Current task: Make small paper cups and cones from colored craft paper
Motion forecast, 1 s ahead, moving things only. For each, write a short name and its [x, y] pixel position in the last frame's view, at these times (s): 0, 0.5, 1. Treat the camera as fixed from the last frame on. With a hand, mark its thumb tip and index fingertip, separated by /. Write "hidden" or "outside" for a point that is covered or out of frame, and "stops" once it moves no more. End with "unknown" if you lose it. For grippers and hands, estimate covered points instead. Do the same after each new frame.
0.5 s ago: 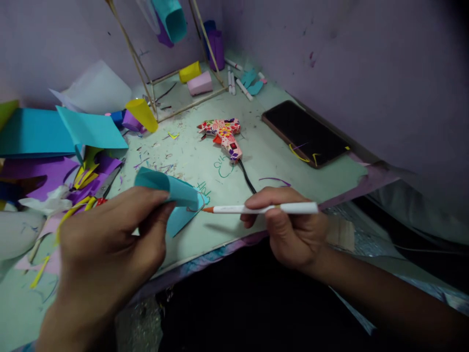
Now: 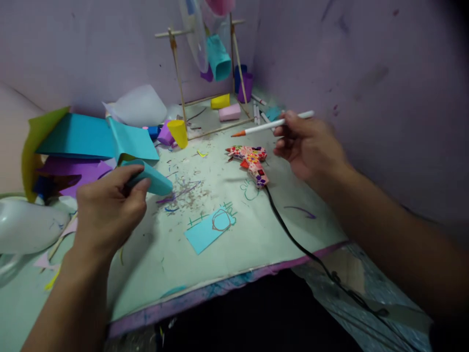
rolled turquoise paper cone: [149, 178] [143, 174] [137, 174]
white marker with orange tip: [273, 124] [238, 125] [230, 126]
left hand: [145, 181]/[144, 167] [136, 175]/[120, 163] [187, 213]/[186, 208]
right hand: [286, 114]/[282, 121] [249, 113]/[246, 114] [246, 163]/[262, 169]

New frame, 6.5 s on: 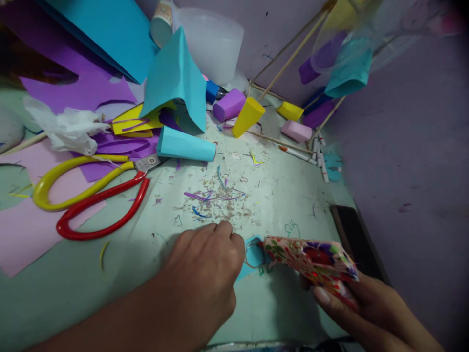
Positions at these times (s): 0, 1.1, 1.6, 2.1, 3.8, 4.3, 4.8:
floral hot glue gun: hidden [321, 270] [320, 271] [319, 271] hidden hidden [304, 280]

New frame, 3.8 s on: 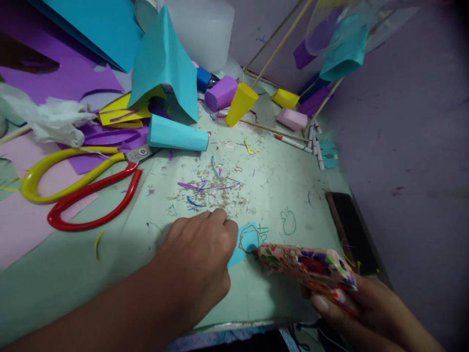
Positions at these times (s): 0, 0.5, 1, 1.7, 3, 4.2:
floral hot glue gun: hidden hidden [297, 262] [307, 249] [313, 255] hidden

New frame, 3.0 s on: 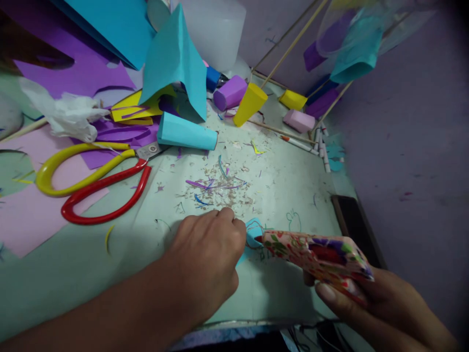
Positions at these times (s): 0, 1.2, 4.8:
rolled turquoise paper cone: [187, 134] [187, 134] [276, 241]
floral hot glue gun: [321, 257] hidden [290, 176]
small turquoise paper strip: [248, 244] [248, 244] [243, 253]
left hand: [225, 244]/[230, 249] [222, 239]/[230, 240] [239, 247]/[242, 266]

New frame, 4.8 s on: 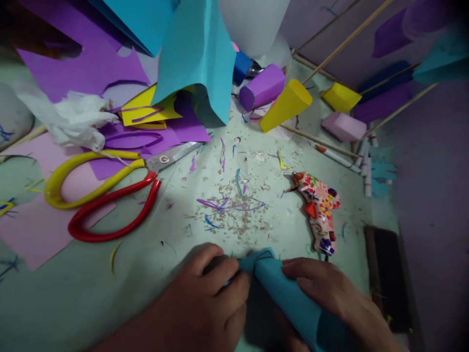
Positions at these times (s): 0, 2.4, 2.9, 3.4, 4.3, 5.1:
rolled turquoise paper cone: [295, 301] hidden hidden [294, 292] [283, 304] [282, 312]
small turquoise paper strip: [248, 264] [163, 227] [163, 227] [163, 227] [239, 213] [239, 210]
right hand: [291, 313]/[286, 288] [294, 290]/[297, 233] [293, 291]/[300, 237] [321, 286]/[326, 252] outside/[262, 283] outside/[253, 276]

